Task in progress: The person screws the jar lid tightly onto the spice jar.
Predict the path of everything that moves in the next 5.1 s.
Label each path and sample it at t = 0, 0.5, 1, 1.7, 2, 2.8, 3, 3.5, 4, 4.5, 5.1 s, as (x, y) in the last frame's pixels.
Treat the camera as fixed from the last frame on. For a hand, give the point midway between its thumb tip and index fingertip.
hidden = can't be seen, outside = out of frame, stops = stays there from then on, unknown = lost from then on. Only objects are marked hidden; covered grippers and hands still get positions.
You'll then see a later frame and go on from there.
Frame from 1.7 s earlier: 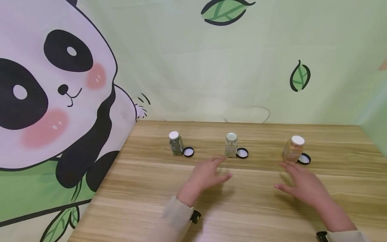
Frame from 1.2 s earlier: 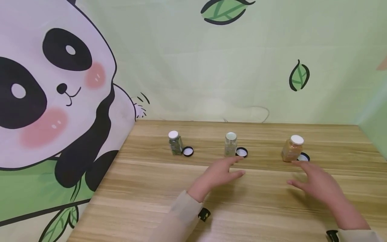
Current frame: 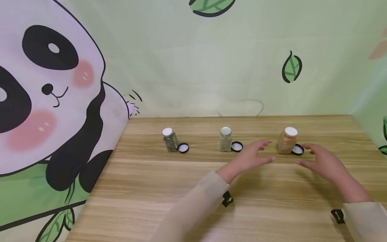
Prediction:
left hand: (265, 147) (273, 145) (274, 142) stops

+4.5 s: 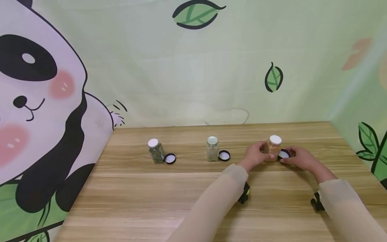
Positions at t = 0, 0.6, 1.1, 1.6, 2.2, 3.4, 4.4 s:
black jar lid: (284, 155) (288, 151) (289, 147) (290, 145) stops
right hand: (274, 153) (279, 151) (280, 147) (281, 144) stops

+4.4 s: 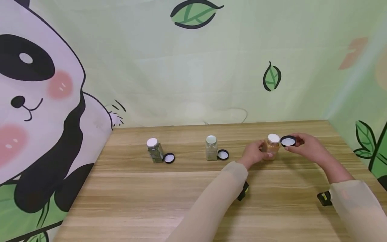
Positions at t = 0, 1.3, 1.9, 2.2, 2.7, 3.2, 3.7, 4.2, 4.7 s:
black jar lid: (288, 141) (280, 135) (275, 136) stops
right hand: (278, 141) (269, 135) (264, 135) (263, 136) stops

